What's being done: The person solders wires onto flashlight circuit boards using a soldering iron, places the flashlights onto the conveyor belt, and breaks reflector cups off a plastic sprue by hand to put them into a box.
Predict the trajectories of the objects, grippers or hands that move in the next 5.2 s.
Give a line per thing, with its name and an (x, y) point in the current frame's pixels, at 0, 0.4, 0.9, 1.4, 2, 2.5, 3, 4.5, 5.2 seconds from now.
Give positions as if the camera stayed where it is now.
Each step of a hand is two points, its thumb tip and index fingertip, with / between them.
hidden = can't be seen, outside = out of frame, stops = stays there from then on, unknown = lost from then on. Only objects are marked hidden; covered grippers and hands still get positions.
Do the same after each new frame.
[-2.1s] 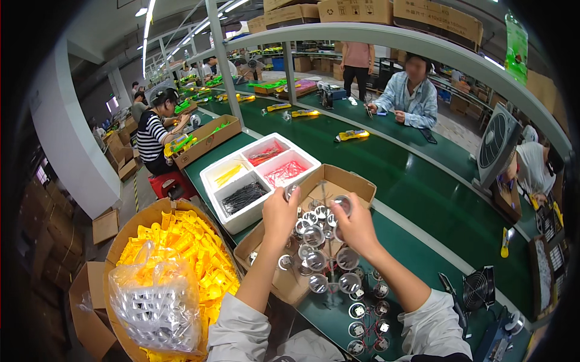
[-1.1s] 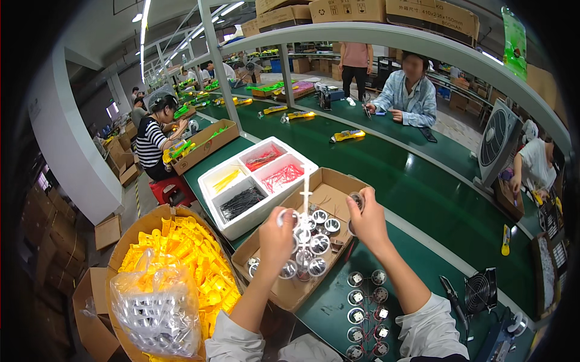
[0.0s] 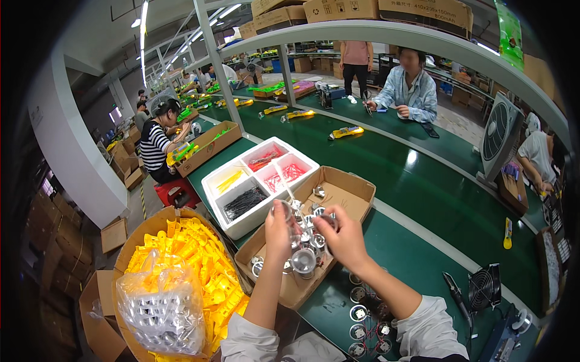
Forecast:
plastic sprue with plain reflector cups: (297, 226) (305, 234) (296, 237) (256, 232) (258, 254) outside (293, 361) (237, 266) outside
left hand: (271, 201)/(287, 208) (283, 197)/(292, 199) (251, 192)/(267, 204) (206, 211)/(227, 217) (216, 228)/(230, 233) outside unknown
right hand: (320, 219)/(327, 216) (327, 221)/(334, 218) (326, 223)/(326, 225) (321, 212)/(330, 189) (319, 268)/(303, 262) (314, 269)/(305, 239) outside/(325, 361) (242, 306)/(247, 309) outside

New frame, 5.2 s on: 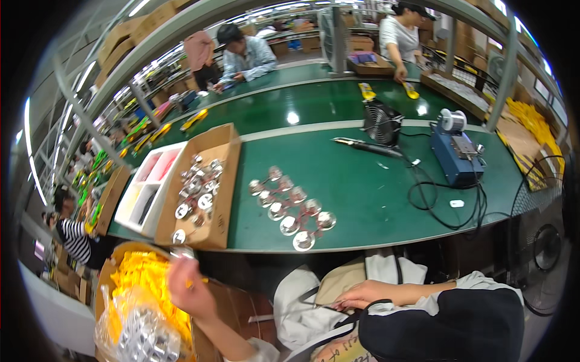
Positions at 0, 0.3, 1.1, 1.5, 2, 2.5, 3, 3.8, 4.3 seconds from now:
plastic sprue with plain reflector cups: (306, 309) (302, 303) (429, 293) (459, 272) hidden hidden hidden hidden hidden
sprue of wired reflector cups: (289, 205) (289, 205) (289, 205) (289, 205) (285, 203) (234, 167) (185, 166) (189, 161) (189, 161)
yellow flashlight body with circuit board: (366, 91) (366, 91) (366, 91) (366, 91) (366, 91) (366, 91) (366, 91) (366, 91) (344, 90)
silver reflector cup: (183, 254) (187, 207) hidden hidden hidden hidden hidden hidden hidden
left hand: (188, 265)/(190, 262) (191, 223)/(188, 213) (277, 203)/(283, 206) (302, 219)/(304, 216) (325, 239)/(314, 217) (266, 226)/(252, 202) (200, 192)/(195, 180) (351, 107)/(344, 110) (339, 105)/(338, 111)
right hand: (345, 304)/(334, 305) (348, 295)/(338, 292) (421, 314)/(419, 317) (449, 278)/(453, 282) (405, 294)/(408, 293) (408, 280)/(403, 271) (405, 250)/(396, 246) (379, 210)/(380, 212) (382, 205)/(382, 206)

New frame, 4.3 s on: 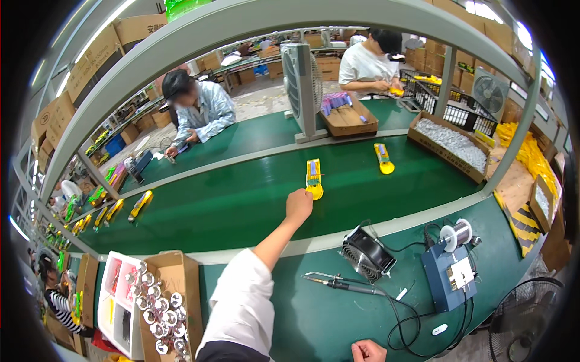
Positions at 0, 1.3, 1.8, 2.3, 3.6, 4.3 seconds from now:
yellow flashlight body with circuit board: (314, 178) (280, 333) stops
soldering iron: (343, 285) (357, 286) (352, 303) (379, 270) (377, 301) (373, 304)
left hand: (308, 193)/(306, 198) (346, 293)/(351, 284) (276, 347)/(270, 336) (162, 338)/(160, 334) outside (270, 361)/(268, 360)
right hand: (357, 345)/(357, 344) (364, 327)/(361, 320) (387, 301)/(371, 295) (385, 267)/(382, 265) (384, 298)/(383, 292) (379, 302)/(381, 296)

